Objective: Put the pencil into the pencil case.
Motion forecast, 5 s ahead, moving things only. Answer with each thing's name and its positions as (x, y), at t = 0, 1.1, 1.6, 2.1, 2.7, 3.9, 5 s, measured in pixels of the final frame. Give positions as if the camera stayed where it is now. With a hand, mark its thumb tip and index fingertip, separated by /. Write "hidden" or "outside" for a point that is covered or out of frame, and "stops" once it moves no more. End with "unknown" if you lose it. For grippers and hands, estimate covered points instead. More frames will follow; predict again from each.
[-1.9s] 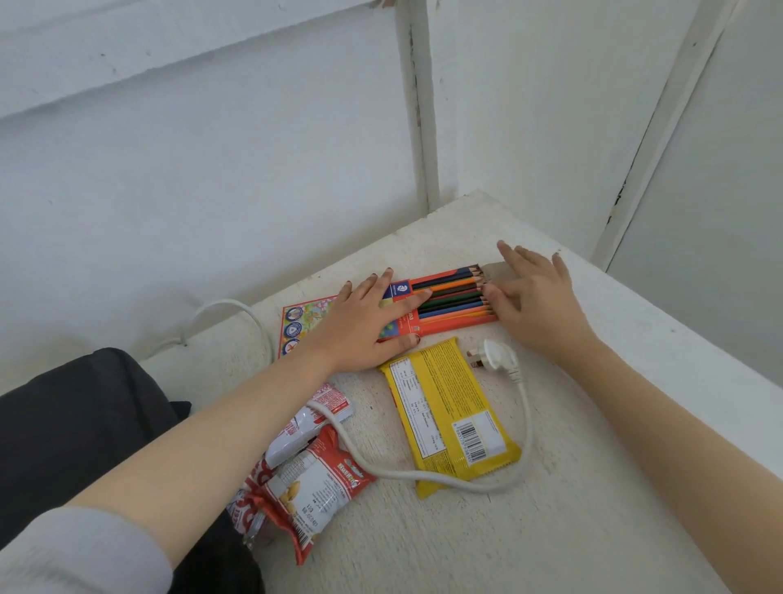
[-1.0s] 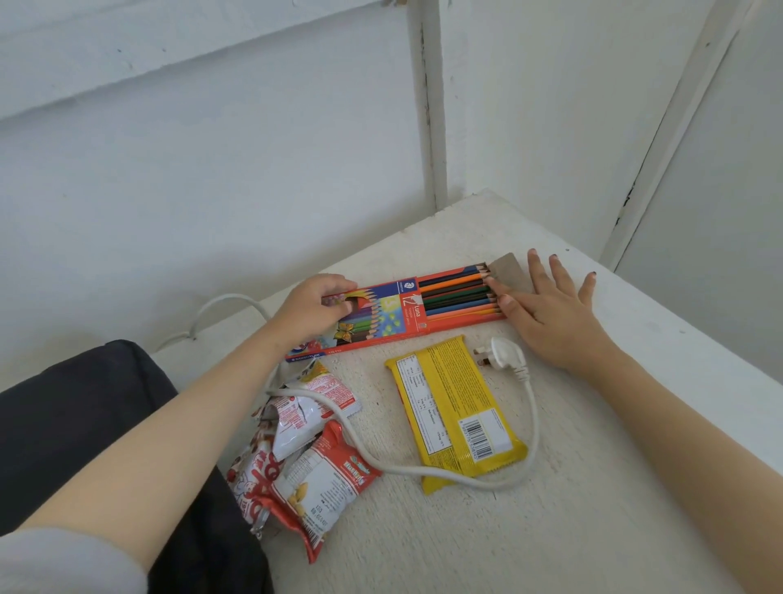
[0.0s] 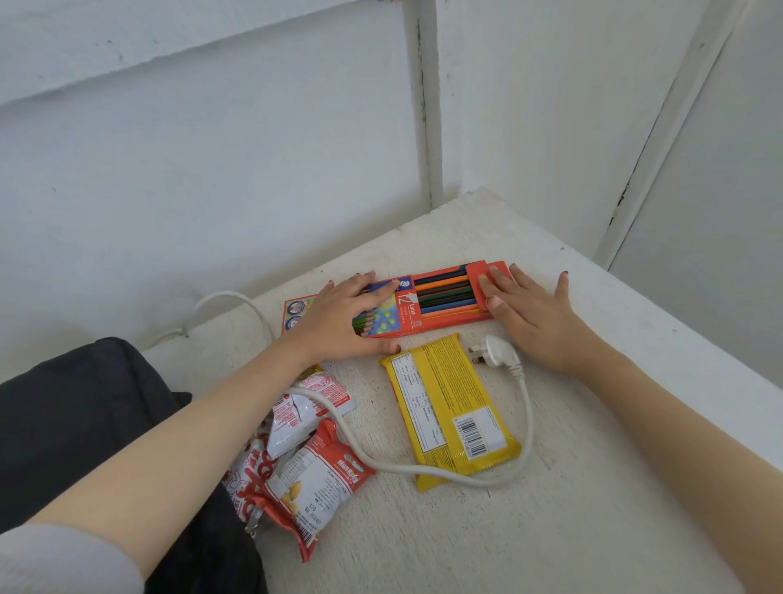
red colored pencil box: (394, 306) (399, 303) (397, 298) (388, 297) (385, 298) (377, 300) (330, 307)
left hand: (402, 343)/(395, 279) (397, 330)/(401, 277) (405, 323)/(407, 273) (404, 321)/(409, 270) (405, 319)/(408, 267) (404, 318)/(405, 268) (333, 347)/(353, 269)
right hand: (489, 293)/(479, 270) (479, 314)/(463, 268) (466, 311)/(453, 264) (443, 311)/(430, 264) (433, 312)/(423, 264) (406, 310)/(410, 232) (376, 363)/(350, 258)

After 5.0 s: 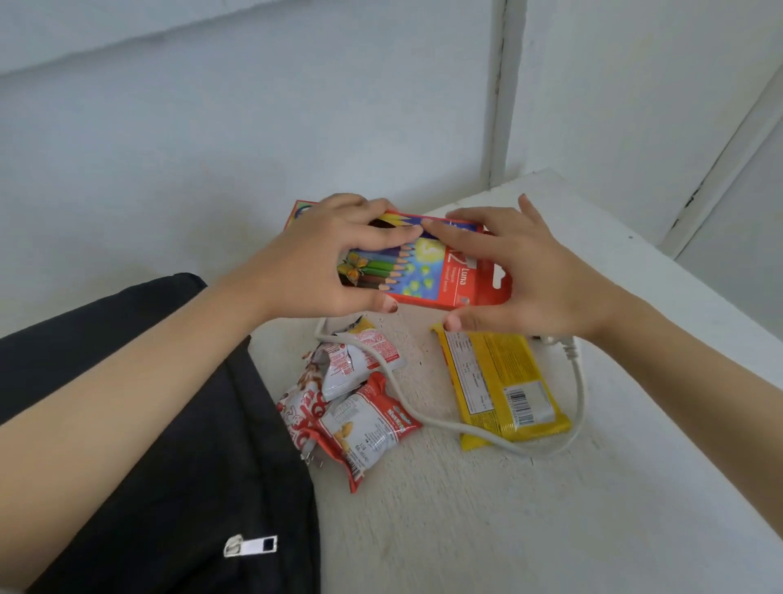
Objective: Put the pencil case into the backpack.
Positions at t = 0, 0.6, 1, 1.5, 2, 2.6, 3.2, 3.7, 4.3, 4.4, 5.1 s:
red colored pencil box: (401, 260) (183, 511) outside outside outside outside outside outside outside outside outside
black backpack: (171, 472) (171, 472) (171, 472) (152, 463) (184, 456) (184, 450) (201, 461) (191, 468) (206, 446) (208, 445) (199, 450)
left hand: (401, 297)/(424, 228) outside/(136, 439) outside outside outside outside outside outside outside/(17, 591) outside/(25, 590) outside
right hand: (444, 316)/(424, 215) outside/(220, 486) outside outside outside outside outside outside outside outside outside

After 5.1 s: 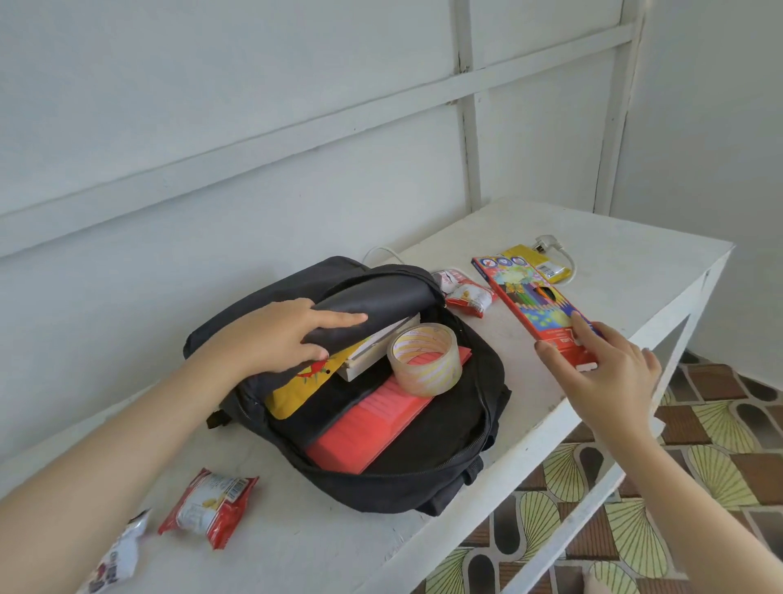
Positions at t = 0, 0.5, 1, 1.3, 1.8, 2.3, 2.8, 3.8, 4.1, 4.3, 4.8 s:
red colored pencil box: (535, 304) (470, 342) (408, 329) (410, 325) (404, 320) (398, 319) (399, 319) (379, 325) hidden hidden hidden
black backpack: (349, 386) (360, 375) (360, 375) (358, 379) (365, 382) (369, 388) (370, 393) (373, 388) (358, 367) stops
white power strip with cord: (121, 453) (121, 453) (121, 453) (121, 453) (121, 453) (121, 453) (121, 453) (121, 453) (121, 453) (121, 453) (138, 442)
left hand: (335, 343)/(373, 304) (322, 321)/(352, 266) (317, 301)/(348, 251) (316, 311)/(342, 259) (313, 311)/(340, 259) (312, 315)/(337, 262) (313, 320)/(336, 267) (327, 351)/(324, 278) (196, 357)/(198, 325) (116, 445)/(94, 404) (142, 470)/(94, 434)
right hand: (544, 343)/(566, 316) (518, 381)/(513, 333) (418, 356)/(431, 313) (403, 347)/(450, 292) (392, 332)/(442, 287) (388, 325)/(439, 279) (398, 330)/(442, 282) (392, 287)/(391, 263) (259, 273)/(250, 269) (171, 304)/(170, 297) (170, 372)/(169, 340)

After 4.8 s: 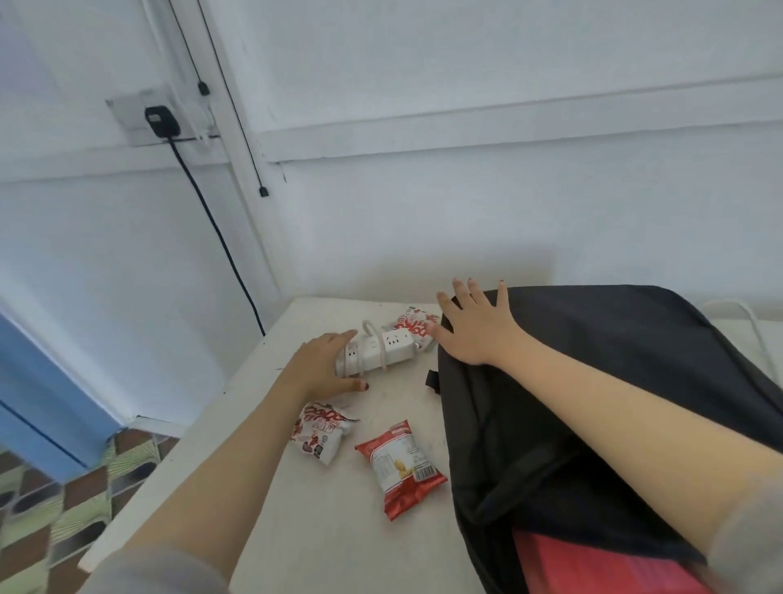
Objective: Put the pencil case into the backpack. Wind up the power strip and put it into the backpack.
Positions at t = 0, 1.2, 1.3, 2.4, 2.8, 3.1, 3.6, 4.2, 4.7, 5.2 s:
white power strip with cord: (373, 353) (211, 212) (203, 205) hidden hidden hidden hidden hidden hidden hidden
left hand: (366, 381)/(353, 327) (343, 283)/(255, 213) (350, 271)/(268, 204) (646, 178)/(607, 142) (680, 172)/(635, 186) (652, 181)/(629, 195) (716, 164)/(657, 156) (655, 202)/(593, 118) (602, 185)/(532, 106) (778, 238)/(671, 98)
right hand: (426, 322)/(438, 287) (436, 268)/(452, 285) (446, 237)/(451, 255) outside outside outside outside outside outside outside

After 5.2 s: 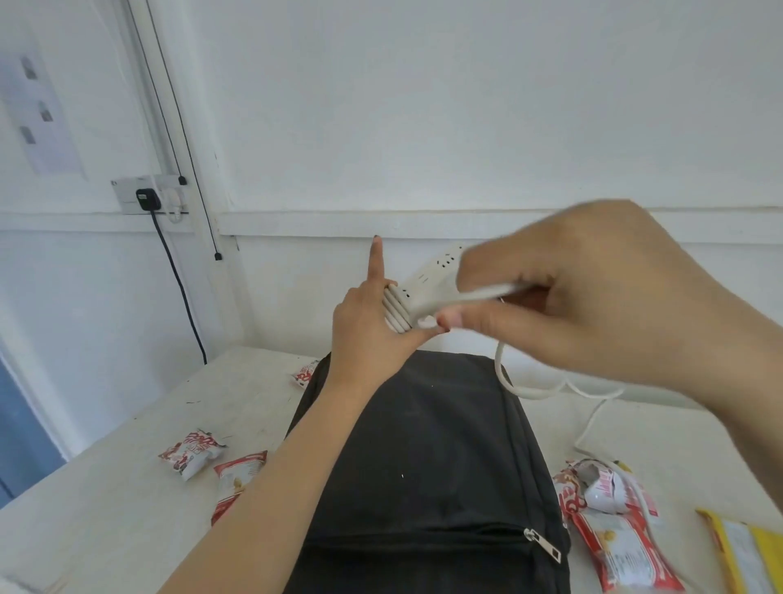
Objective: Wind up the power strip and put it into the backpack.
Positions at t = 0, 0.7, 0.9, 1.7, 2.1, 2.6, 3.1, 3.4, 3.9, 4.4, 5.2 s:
white power strip with cord: (426, 291) (442, 271) (385, 261) (384, 301) (396, 297) (429, 305) (464, 335) (502, 328) (424, 298) (419, 326) (401, 305)
left hand: (441, 316)/(371, 230) (432, 307)/(391, 221) (382, 281)/(362, 250) (392, 286)/(386, 299) (408, 298)/(382, 298) (456, 343)/(379, 251) (486, 352)/(439, 264) (498, 365)/(466, 261) (436, 306)/(407, 269) (431, 337)/(404, 313) (404, 309)/(377, 303)
right hand: (448, 307)/(496, 329) (482, 262)/(514, 277) (459, 287)/(468, 319) (416, 344)/(406, 320) (440, 354)/(473, 382) (497, 342)/(498, 360) (461, 297)/(452, 305) (490, 289)/(525, 274) (504, 312)/(533, 348) (448, 369)/(472, 403) (507, 383)/(520, 402)

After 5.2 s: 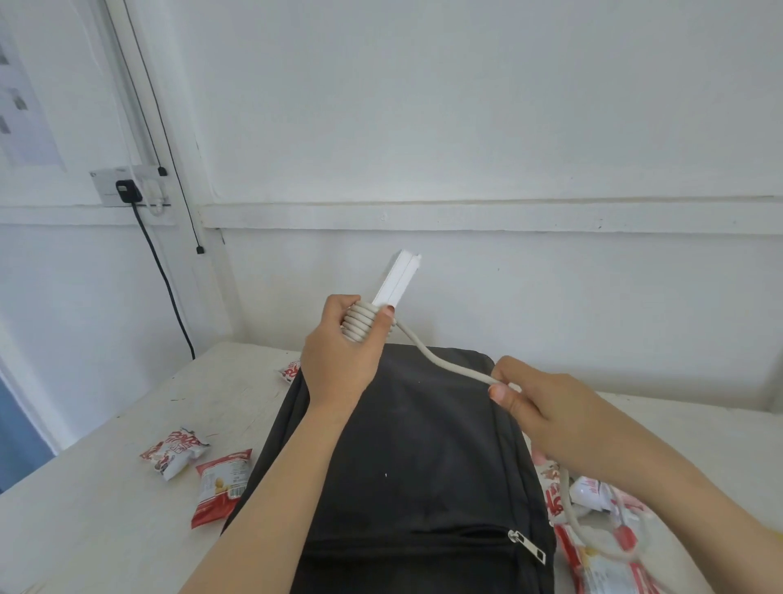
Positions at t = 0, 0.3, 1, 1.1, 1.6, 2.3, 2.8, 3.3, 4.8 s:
white power strip with cord: (382, 300) (383, 309) (484, 336) (482, 326) (416, 309) (409, 319) (387, 310) (461, 358) (428, 347)
left hand: (387, 304)/(359, 297) (396, 317)/(360, 299) (483, 376)/(472, 309) (481, 365)/(466, 299) (430, 336)/(396, 293) (428, 349)/(384, 307) (405, 336)/(363, 298) (462, 395)/(435, 317) (441, 377)/(407, 328)
right hand: (490, 380)/(504, 401) (495, 354)/(501, 373) (464, 253)/(445, 255) (470, 268)/(450, 271) (448, 319)/(437, 343) (453, 367)/(433, 346) (471, 380)/(479, 398) (448, 276)/(439, 284) (431, 361)/(431, 366)

